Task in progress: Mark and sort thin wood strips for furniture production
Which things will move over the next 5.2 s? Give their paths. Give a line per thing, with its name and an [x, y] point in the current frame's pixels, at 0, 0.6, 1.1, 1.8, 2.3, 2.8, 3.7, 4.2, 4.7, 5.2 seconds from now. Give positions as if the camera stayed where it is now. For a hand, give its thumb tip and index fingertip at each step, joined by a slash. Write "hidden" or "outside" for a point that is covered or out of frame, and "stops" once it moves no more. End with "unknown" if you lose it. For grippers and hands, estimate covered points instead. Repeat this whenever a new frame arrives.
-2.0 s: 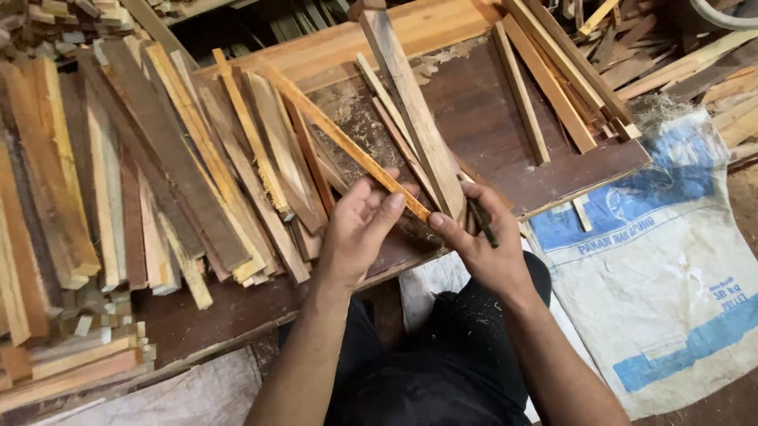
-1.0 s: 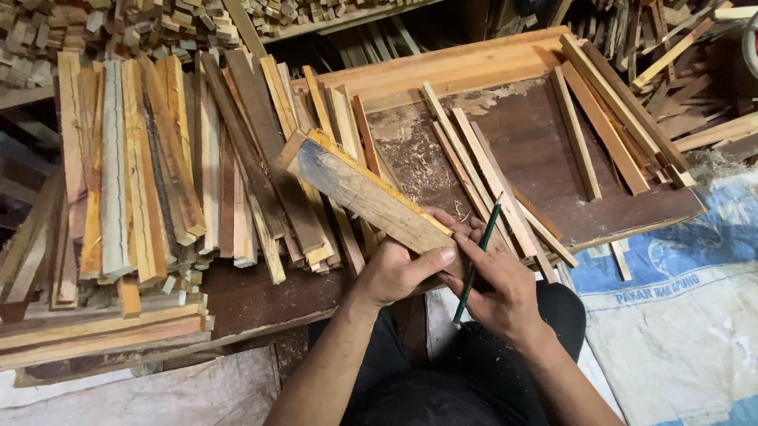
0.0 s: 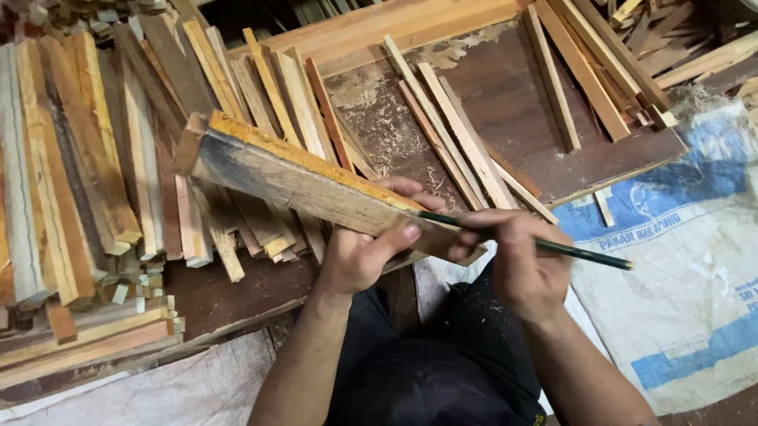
green pencil: [521, 239] [555, 238] [516, 243] [497, 227] [527, 236] [508, 226] [552, 224] [516, 229] [518, 236] [500, 254]
wooden template board with end block: [326, 193] [279, 202] [369, 214] [372, 216] [365, 206] [353, 204] [254, 207] [380, 216] [321, 201] [303, 179]
orange wood strip: [320, 166] [273, 176] [371, 186] [353, 162] [374, 174] [347, 170] [248, 173] [362, 166] [312, 167] [298, 141]
left hand: [420, 229]/[418, 190] [371, 217]/[365, 175] [445, 268]/[454, 241] [447, 291]/[447, 271] [434, 279]/[443, 249] [430, 261]/[429, 257] [370, 227]/[368, 185] [461, 285]/[466, 256] [410, 248]/[410, 202] [386, 225]/[372, 171]
right hand: [495, 216]/[462, 218] [497, 215]/[491, 225] [457, 211]/[426, 200] [406, 177]/[379, 184] [426, 189]/[399, 191] [405, 188]/[391, 204] [487, 209]/[472, 219] [420, 188]/[398, 185] [434, 216]/[418, 225] [428, 224]/[415, 209]

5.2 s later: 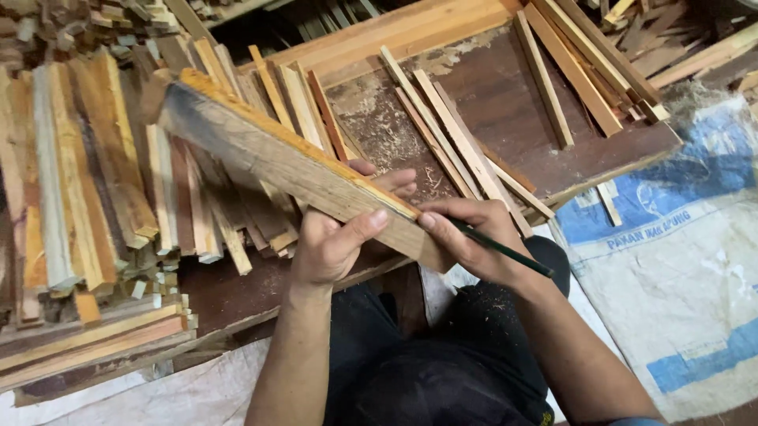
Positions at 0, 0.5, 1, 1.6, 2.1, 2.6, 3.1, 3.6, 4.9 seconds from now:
green pencil: [491, 244] [434, 222] [231, 174] [320, 196] [496, 252] [505, 221] [505, 226] [517, 225] [508, 242]
wooden template board with end block: [306, 178] [259, 225] [170, 225] [181, 205] [412, 140] [469, 129] [460, 124] [444, 122] [430, 125]
orange wood strip: [302, 147] [304, 137] [169, 135] [182, 150] stops
pale pinkish wood strip: [434, 142] [434, 142] [434, 142] [434, 142] [434, 142] [433, 143] [427, 150] [384, 127] [363, 173]
left hand: [382, 217]/[369, 168] [286, 219]/[263, 188] [196, 224]/[147, 203] [218, 215]/[175, 177] [421, 180]/[424, 160] [462, 195]/[450, 197] [446, 191]/[449, 201] [436, 186]/[438, 172] [420, 205]/[417, 189]
right hand: [423, 218]/[411, 205] [360, 204]/[351, 222] [182, 178]/[199, 199] [249, 181]/[250, 208] [433, 223]/[449, 192] [480, 203]/[504, 171] [475, 204]/[498, 170] [448, 205]/[468, 173] [441, 221]/[468, 184]

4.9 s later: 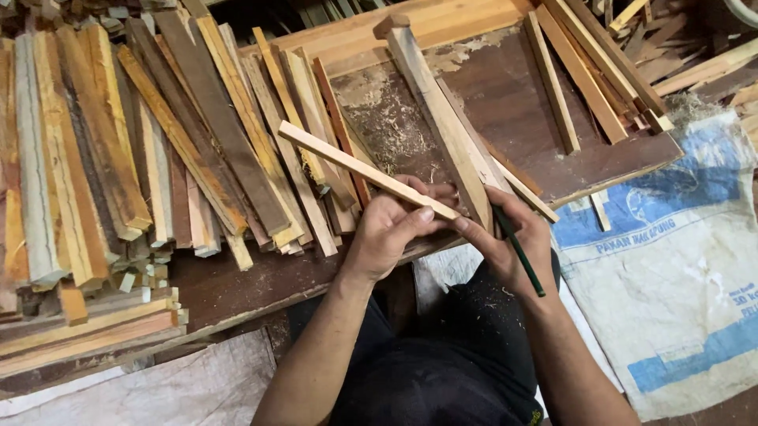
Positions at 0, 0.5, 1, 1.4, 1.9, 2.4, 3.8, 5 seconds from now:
green pencil: [516, 248] [518, 257] [479, 266] [469, 271] [562, 267] [568, 242] [515, 226] [596, 242]
wooden template board with end block: [441, 124] [446, 120] [380, 177] [365, 197] [369, 202] [334, 205] [393, 221] [352, 203]
pale pinkish wood strip: [370, 172] [369, 182] [368, 177] [366, 172] [368, 178] [332, 181] [375, 173] [347, 180]
left hand: [429, 208]/[425, 191] [428, 199]/[431, 188] [447, 239]/[434, 214] [450, 233]/[445, 205] [444, 234]/[445, 200] [414, 225]/[417, 185] [450, 279]/[461, 248] [438, 238]/[445, 197]
right hand: [448, 225]/[476, 187] [451, 221]/[483, 184] [436, 246]/[459, 206] [437, 248]/[451, 221] [499, 228]/[480, 202] [492, 220]/[478, 224] [437, 182]/[406, 183] [529, 202]/[501, 207]

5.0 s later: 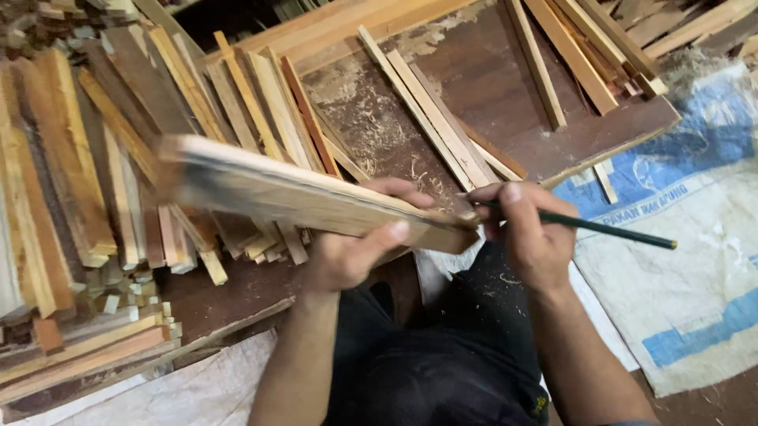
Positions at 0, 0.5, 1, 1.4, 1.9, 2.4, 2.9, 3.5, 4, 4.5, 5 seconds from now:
green pencil: [574, 222] [477, 209] [551, 221] [505, 254] [392, 198] [175, 177] [389, 287] [506, 208] [511, 204] [497, 221] [487, 237]
wooden template board with end block: [317, 204] [364, 219] [285, 202] [306, 194] [193, 235] [115, 261] [220, 183] [443, 91] [455, 77] [404, 101] [396, 105]
pale pinkish wood strip: [317, 179] [331, 169] [286, 172] [310, 160] [252, 97] [188, 132] [126, 166] stops
long cream wood strip: [415, 106] [415, 106] [415, 106] [415, 106] [415, 106] [415, 106] [415, 106] [410, 93] [400, 100] [291, 99] [278, 145]
left hand: [408, 232]/[414, 189] [426, 254]/[444, 237] [381, 229]/[384, 175] [380, 238]/[377, 163] [224, 225]/[222, 187] [105, 256]/[119, 217] [260, 212]/[239, 170] [441, 163]/[442, 162] [430, 162]/[432, 165] [389, 177]/[386, 153] [360, 183]/[365, 162]
right hand: [503, 185]/[477, 192] [378, 180]/[348, 186] [472, 201]/[453, 213] [425, 235]/[410, 221] [308, 180]/[303, 180] [123, 186]/[125, 184] [317, 292]/[313, 234] [448, 185]/[469, 160] [452, 174]/[476, 150] [418, 207]/[440, 172] [420, 212]/[446, 174]

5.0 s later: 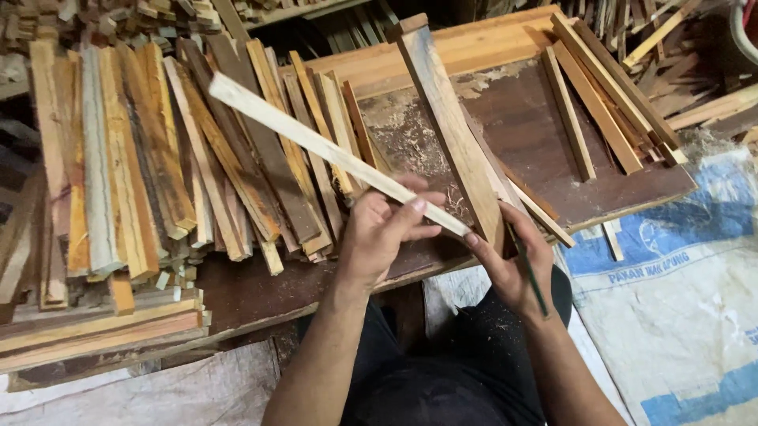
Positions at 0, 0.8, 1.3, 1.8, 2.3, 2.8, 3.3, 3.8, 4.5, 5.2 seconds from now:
green pencil: [527, 267] [471, 280] [532, 269] [529, 237] [530, 239] [536, 248] [548, 250] [576, 261] [552, 231] [467, 265]
wooden template board with end block: [455, 136] [359, 183] [373, 210] [366, 205] [386, 218] [369, 210] [371, 203] [331, 199] [380, 220] [310, 187]
long cream wood strip: [341, 157] [369, 165] [376, 183] [362, 172] [369, 160] [368, 175] [370, 174] [329, 171] [359, 163] [312, 162]
left hand: [421, 200]/[421, 183] [457, 255]/[456, 220] [451, 269]/[453, 236] [442, 265]/[450, 241] [465, 294]/[475, 256] [459, 274]/[458, 261] [458, 267]/[452, 263] [439, 237]/[442, 198] [465, 302]/[465, 266] [432, 234]/[425, 204]
right hand: [464, 236]/[491, 204] [435, 262]/[450, 225] [500, 234]/[482, 202] [438, 190]/[411, 193] [442, 181]/[404, 176] [453, 205]/[428, 211] [463, 208]/[440, 220] [498, 223]/[479, 244] [447, 189]/[414, 188] [431, 263]/[448, 214]

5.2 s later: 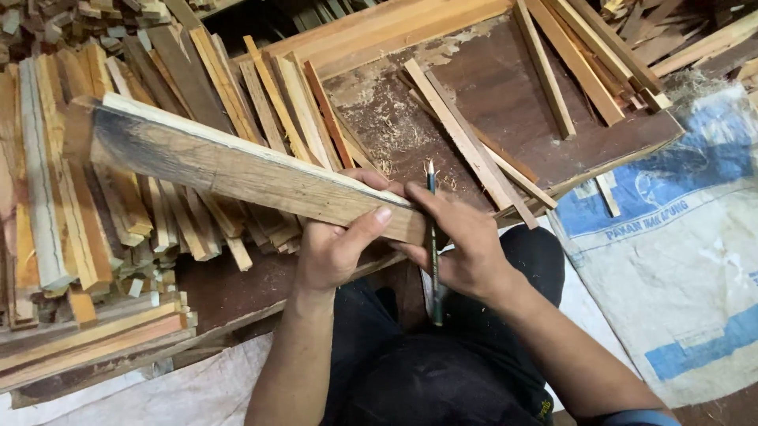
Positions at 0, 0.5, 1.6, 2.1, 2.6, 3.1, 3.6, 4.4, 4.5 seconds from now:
green pencil: [434, 243] [443, 249] [505, 245] [489, 247] [428, 235] [233, 181] [305, 205] [514, 202] [515, 202]
wooden template board with end block: [261, 178] [254, 164] [270, 107] [285, 111] [216, 135] [116, 179] [154, 160] [490, 103] [493, 107]
long cream wood strip: [261, 151] [383, 193] [400, 197] [347, 142] [291, 85] [146, 109] [164, 118] [190, 132] [190, 132]
flat light tan wood strip: [457, 134] [457, 134] [457, 134] [457, 134] [457, 134] [457, 134] [457, 134] [448, 114] [448, 116]
left hand: [388, 214]/[382, 184] [389, 205]/[383, 181] [382, 179]/[377, 164] [393, 186]/[389, 164] [270, 195]/[303, 204] [168, 223]/[211, 223] [201, 229]/[246, 219] [471, 163]/[454, 164] [476, 161]/[452, 156]
right hand: [398, 244]/[408, 192] [404, 236]/[408, 199] [435, 213]/[422, 220] [438, 198]/[427, 182] [364, 191]/[353, 178] [195, 168]/[199, 163] [219, 177]/[218, 187] [479, 185]/[506, 154] [484, 185]/[509, 155]

